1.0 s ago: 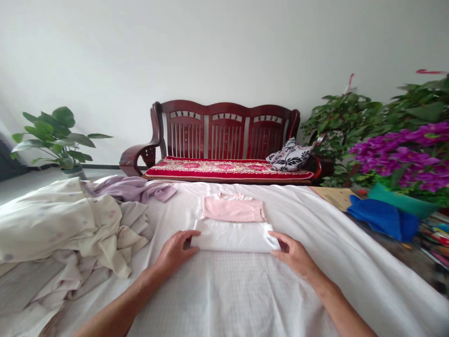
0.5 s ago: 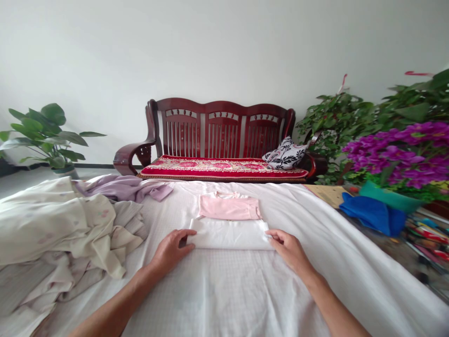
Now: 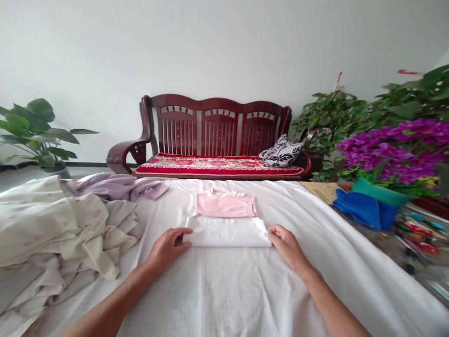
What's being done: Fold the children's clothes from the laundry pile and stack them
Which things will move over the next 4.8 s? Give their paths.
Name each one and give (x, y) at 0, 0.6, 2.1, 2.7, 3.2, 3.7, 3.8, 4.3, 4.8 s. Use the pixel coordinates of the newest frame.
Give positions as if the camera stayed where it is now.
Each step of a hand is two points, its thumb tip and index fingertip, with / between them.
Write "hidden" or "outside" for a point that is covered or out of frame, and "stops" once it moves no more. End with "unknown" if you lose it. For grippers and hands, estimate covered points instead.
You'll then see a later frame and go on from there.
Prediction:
pink and white child's shirt: (227, 220) (227, 221) (227, 220) (227, 203) (225, 201) (228, 203) (229, 204) (225, 204) (222, 203)
left hand: (189, 243)/(191, 233) (188, 242)/(191, 233) (183, 243)/(190, 239) (193, 191)/(193, 197) (197, 188)/(198, 190) (218, 203)/(219, 193) (220, 207)/(220, 196) (215, 206)/(213, 195) (202, 199)/(198, 192)
right hand: (269, 235)/(269, 238) (272, 234)/(272, 238) (270, 242)/(263, 234) (260, 193)/(259, 198) (251, 189)/(251, 191) (252, 196)/(253, 194) (248, 196)/(249, 191) (237, 204)/(238, 195) (230, 205)/(230, 195)

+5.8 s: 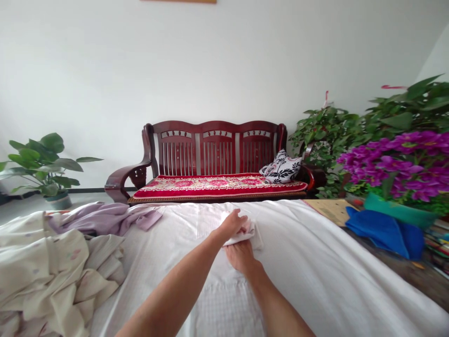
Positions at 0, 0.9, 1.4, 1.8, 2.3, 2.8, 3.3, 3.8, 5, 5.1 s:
pink and white child's shirt: (246, 233) (248, 234) (240, 232) (242, 224) (289, 206) (289, 221) (290, 221) (301, 228) stops
cream patterned child's shirt with purple collar: (66, 266) (66, 266) (66, 266) (66, 266) (66, 266) (66, 266) (66, 266) (66, 266) (35, 250) (42, 241)
left hand: (244, 218)/(239, 211) (250, 234)/(242, 221) (237, 224)/(235, 223) (237, 233)/(239, 220) (210, 259)/(218, 243) (206, 271)/(216, 262) (205, 272)/(217, 263) (208, 281)/(216, 270) outside outside/(9, 196)
right hand: (225, 241)/(223, 224) (259, 224)/(255, 225) (253, 226)/(257, 220) (255, 230)/(252, 207) (301, 208)/(295, 202) (302, 227)/(295, 225) (292, 228)/(291, 219) unknown

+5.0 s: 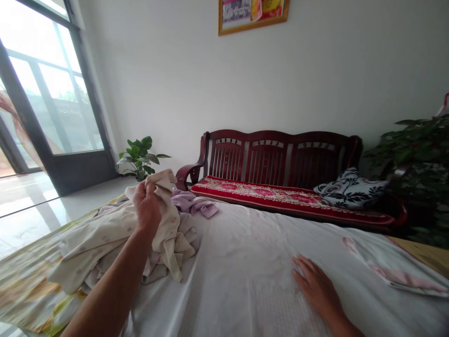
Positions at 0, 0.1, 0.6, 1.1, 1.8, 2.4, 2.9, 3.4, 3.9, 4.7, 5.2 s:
cream patterned child's shirt with purple collar: (163, 211) (170, 206) (258, 277) (256, 276) (284, 298) (275, 294) (284, 292) (286, 270) (264, 239) (274, 274) (273, 276)
left hand: (154, 180)/(156, 180) (165, 175)/(167, 176) (258, 270)/(261, 274) (220, 240)/(218, 231) (295, 281)/(299, 292) (280, 255)/(287, 264) (277, 252)/(281, 230) (252, 207)/(248, 211) (231, 181)/(228, 184) (225, 206)/(223, 212) (248, 225)/(249, 216)

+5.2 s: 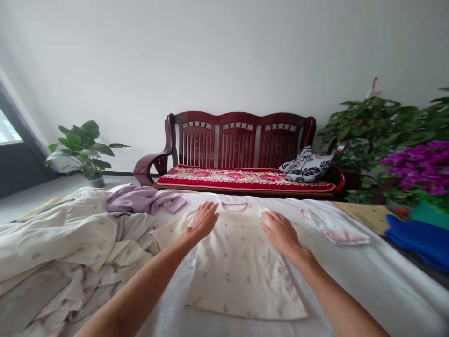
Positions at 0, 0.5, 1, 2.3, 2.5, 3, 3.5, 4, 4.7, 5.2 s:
left hand: (216, 213)/(218, 204) (228, 235)/(230, 224) (230, 238)/(230, 228) (190, 220)/(193, 220) (170, 225)/(172, 225) (182, 203)/(186, 204) (226, 221)/(220, 210) (240, 240)/(235, 224) (241, 240)/(241, 227) (266, 239)/(268, 238)
right hand: (265, 223)/(263, 213) (263, 225)/(261, 229) (249, 202)/(252, 204) (259, 248)/(261, 234) (259, 248)/(262, 234) (260, 248)/(262, 234) (260, 249)/(261, 235) (313, 247)/(309, 231) (291, 238)/(287, 230) (288, 235)/(284, 235)

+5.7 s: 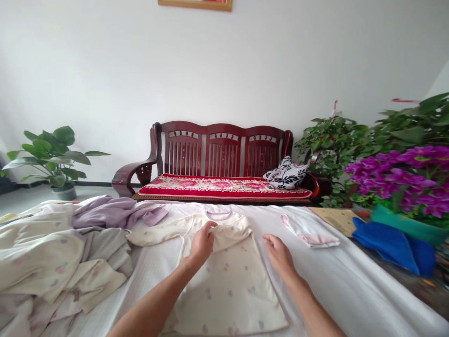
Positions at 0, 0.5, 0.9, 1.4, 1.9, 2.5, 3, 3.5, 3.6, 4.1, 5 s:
cream patterned child's shirt with purple collar: (226, 270) (225, 270) (222, 268) (223, 268) (224, 269) (223, 272) (220, 269) (220, 269) (220, 269) (220, 269) (216, 267)
left hand: (208, 236)/(216, 227) (211, 231)/(221, 225) (201, 221)/(202, 211) (199, 220)/(201, 210) (218, 234)/(214, 221) (218, 234)/(215, 221) (214, 237)/(214, 224) (211, 240)/(211, 225) (209, 240)/(210, 227) (192, 236)/(197, 230) (146, 232)/(146, 225)
right hand: (268, 239)/(261, 236) (248, 218)/(240, 215) (248, 216)/(246, 212) (239, 228)/(242, 218) (240, 228)/(242, 218) (240, 239)/(242, 227) (242, 242)/(242, 229) (242, 242)/(243, 229) (242, 242)/(242, 229) (239, 239)/(241, 224) (237, 242)/(238, 229)

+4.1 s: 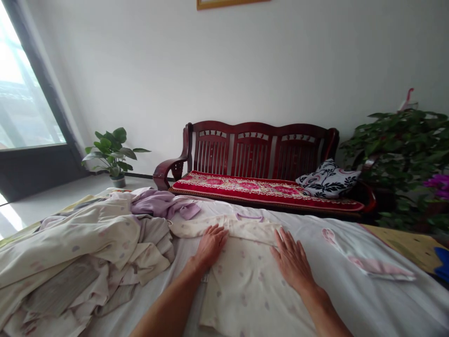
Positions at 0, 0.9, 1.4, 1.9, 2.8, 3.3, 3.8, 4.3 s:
left hand: (225, 236)/(229, 231) (183, 225)/(183, 219) (179, 224)/(181, 217) (175, 225)/(177, 221) (246, 237)/(244, 222) (216, 236)/(218, 223) (218, 234)/(226, 229) (233, 227)/(237, 227)
right hand: (273, 248)/(275, 232) (270, 250)/(271, 236) (271, 250)/(270, 236) (271, 249)/(270, 236) (266, 242)/(259, 239) (263, 244)/(257, 245) (275, 233)/(270, 234) (274, 231)/(272, 232)

